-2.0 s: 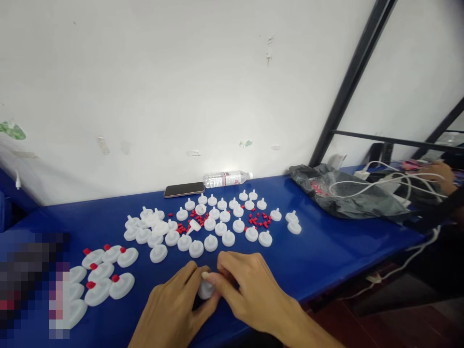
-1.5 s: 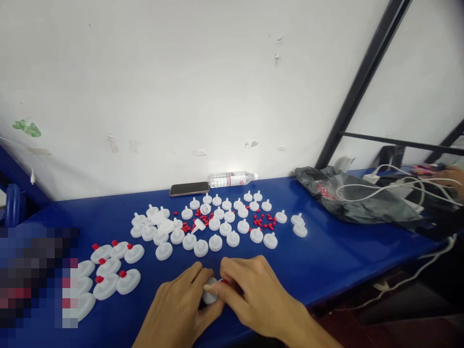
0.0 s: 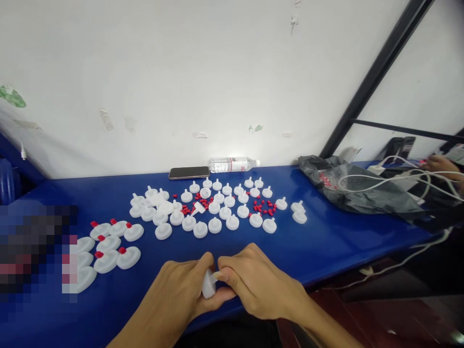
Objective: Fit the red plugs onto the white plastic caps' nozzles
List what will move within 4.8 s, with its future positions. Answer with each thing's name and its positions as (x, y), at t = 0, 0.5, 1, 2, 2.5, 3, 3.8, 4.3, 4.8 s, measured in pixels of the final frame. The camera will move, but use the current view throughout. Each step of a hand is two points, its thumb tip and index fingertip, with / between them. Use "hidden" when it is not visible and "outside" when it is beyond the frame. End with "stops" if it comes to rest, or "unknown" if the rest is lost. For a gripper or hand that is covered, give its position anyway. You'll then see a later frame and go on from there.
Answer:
white plastic nozzle cap: (209, 283) (212, 280) (205, 259) (164, 250) (144, 246) stops
white plastic nozzle cap: (163, 231) (163, 231) (163, 231) (163, 231) (186, 259) (187, 249) (195, 250) (212, 255) (213, 258)
small red plug: hidden hidden (218, 252) (140, 241) stops
left hand: (230, 283)/(206, 286) (228, 284)/(212, 283) (209, 257)/(217, 251) (154, 229)/(156, 217) (186, 250)/(186, 253) (191, 251)/(191, 239) (199, 254)/(200, 236) (215, 259)/(217, 239) (215, 264)/(219, 243)
right hand: (217, 270)/(232, 291) (219, 268)/(231, 291) (224, 249)/(238, 275) (218, 260)/(237, 281) (218, 259)/(239, 280) (283, 206)/(283, 208) (280, 206)/(279, 211) (231, 252)/(226, 238) (221, 251)/(224, 243)

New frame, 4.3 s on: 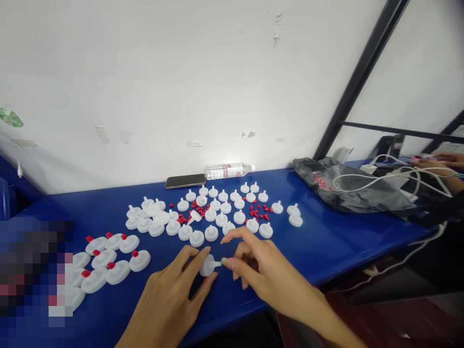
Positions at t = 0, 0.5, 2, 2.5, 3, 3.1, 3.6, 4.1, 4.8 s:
white plastic nozzle cap: (207, 265) (208, 267) (212, 272) (180, 257) (160, 252) (160, 252) stops
white plastic nozzle cap: (266, 230) (266, 230) (266, 230) (266, 230) (266, 230) (264, 231) (223, 282) (208, 267) (206, 265)
small red plug: hidden hidden hidden (184, 247) (172, 246) (169, 246) (153, 245) stops
left hand: (211, 269)/(212, 248) (211, 274)/(214, 252) (216, 280)/(220, 256) (183, 256)/(189, 242) (172, 252)/(178, 242) (181, 256)/(190, 248) (220, 287)/(223, 255) (211, 271)/(215, 243) (217, 273)/(213, 239)
right hand: (226, 260)/(221, 247) (216, 260)/(220, 252) (224, 260)/(238, 279) (222, 260)/(241, 286) (265, 218)/(277, 243) (267, 218)/(277, 240) (235, 278)/(255, 304) (275, 210)/(279, 223) (268, 217)/(271, 227)

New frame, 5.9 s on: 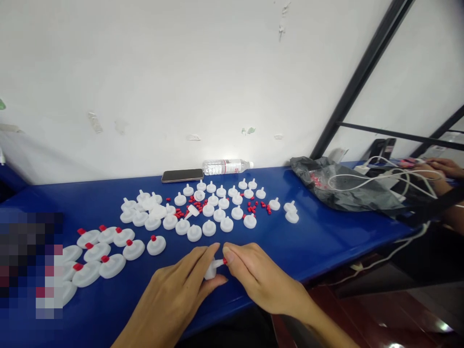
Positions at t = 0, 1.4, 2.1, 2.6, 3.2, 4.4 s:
white plastic nozzle cap: (211, 269) (179, 250) hidden hidden (158, 252) (158, 252)
white plastic nozzle cap: (250, 221) (250, 221) (214, 271) (196, 250) (200, 255) (210, 266)
small red plug: (225, 261) hidden hidden hidden (164, 243) (164, 243)
left hand: (221, 275)/(218, 254) (180, 248)/(186, 237) (212, 272)/(222, 253) (203, 253)/(199, 242) (206, 256)/(205, 244) (213, 266)/(217, 250)
right hand: (223, 254)/(233, 275) (258, 217)/(260, 208) (224, 261)/(219, 263) (276, 207)/(271, 208) (271, 211)/(268, 215) (220, 250)/(246, 268)

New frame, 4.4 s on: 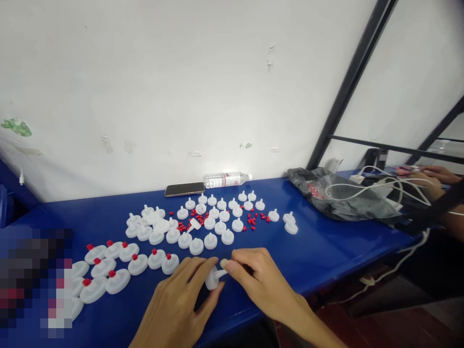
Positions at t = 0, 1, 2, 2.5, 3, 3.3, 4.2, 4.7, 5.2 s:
white plastic nozzle cap: (213, 278) (214, 281) (212, 282) (208, 274) (175, 263) (176, 263) stops
white plastic nozzle cap: (228, 237) (228, 237) (228, 237) (228, 237) (227, 237) (223, 246) (213, 276) stops
small red plug: hidden hidden hidden hidden hidden hidden (267, 219) (265, 222) (232, 264)
left hand: (215, 278)/(219, 262) (220, 286)/(221, 261) (214, 282)/(225, 275) (203, 270)/(214, 261) (174, 271)/(191, 251) (203, 270)/(208, 253) (218, 278)/(220, 262) (218, 278)/(221, 262) (221, 282)/(222, 269)
right hand: (222, 262)/(248, 280) (225, 269)/(242, 287) (221, 278)/(231, 293) (223, 270)/(240, 292) (233, 253)/(221, 232) (237, 257)/(220, 236) (273, 222)/(269, 220) (269, 224)/(263, 220) (228, 266)/(230, 263)

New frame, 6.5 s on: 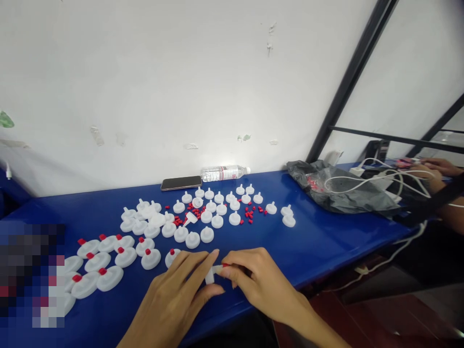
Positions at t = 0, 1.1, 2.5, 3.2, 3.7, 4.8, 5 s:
white plastic nozzle cap: (173, 258) (173, 258) (157, 247) stops
white plastic nozzle cap: (211, 275) (213, 284) (178, 249) (174, 250) stops
white plastic nozzle cap: (192, 240) (192, 240) (192, 240) (201, 260) (202, 264) (203, 269) (207, 274)
small red plug: (172, 251) (172, 251) (156, 241) stops
small red plug: (225, 265) (221, 269) hidden (172, 242) stops
left hand: (216, 283)/(221, 256) (224, 288)/(225, 279) (184, 254)/(183, 230) (205, 259)/(201, 242) (207, 265)/(204, 254) (211, 271)/(206, 257) (215, 277)/(211, 259)
right hand: (220, 267)/(232, 288) (220, 272)/(242, 287) (217, 274)/(233, 298) (218, 277)/(234, 299) (265, 216)/(263, 207) (225, 262)/(227, 261) (220, 273)/(220, 271)

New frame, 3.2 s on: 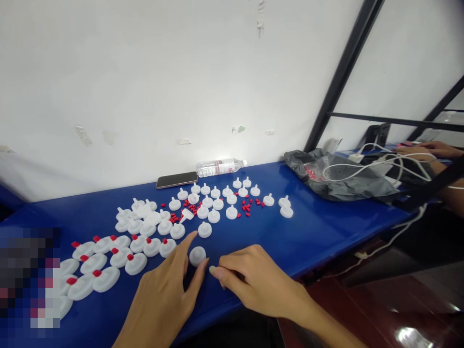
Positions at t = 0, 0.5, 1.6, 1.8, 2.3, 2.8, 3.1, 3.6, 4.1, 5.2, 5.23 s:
white plastic nozzle cap: (197, 256) (199, 260) (198, 265) (202, 270) (202, 270) (205, 276) (205, 280) (210, 279) (213, 280) (205, 262) (205, 261)
small red plug: hidden hidden (222, 258) (221, 263) (220, 266) (220, 269) hidden hidden hidden hidden hidden
left hand: (200, 255)/(197, 238) (203, 261)/(200, 250) (206, 266)/(201, 253) (209, 273)/(206, 255) (208, 272)/(205, 254) (211, 279)/(209, 261) (215, 286)/(208, 265) (215, 284)/(223, 257) (220, 292)/(222, 255) (204, 266)/(211, 247) (204, 266)/(210, 248)
right hand: (214, 272)/(231, 292) (262, 208)/(260, 200) (220, 257)/(222, 256) (215, 268)/(216, 266) (216, 272)/(218, 271) (217, 272)/(218, 271) (217, 267)/(223, 282) (223, 261)/(238, 281) (224, 264)/(229, 283) (218, 266)/(236, 285) (218, 267)/(236, 285)

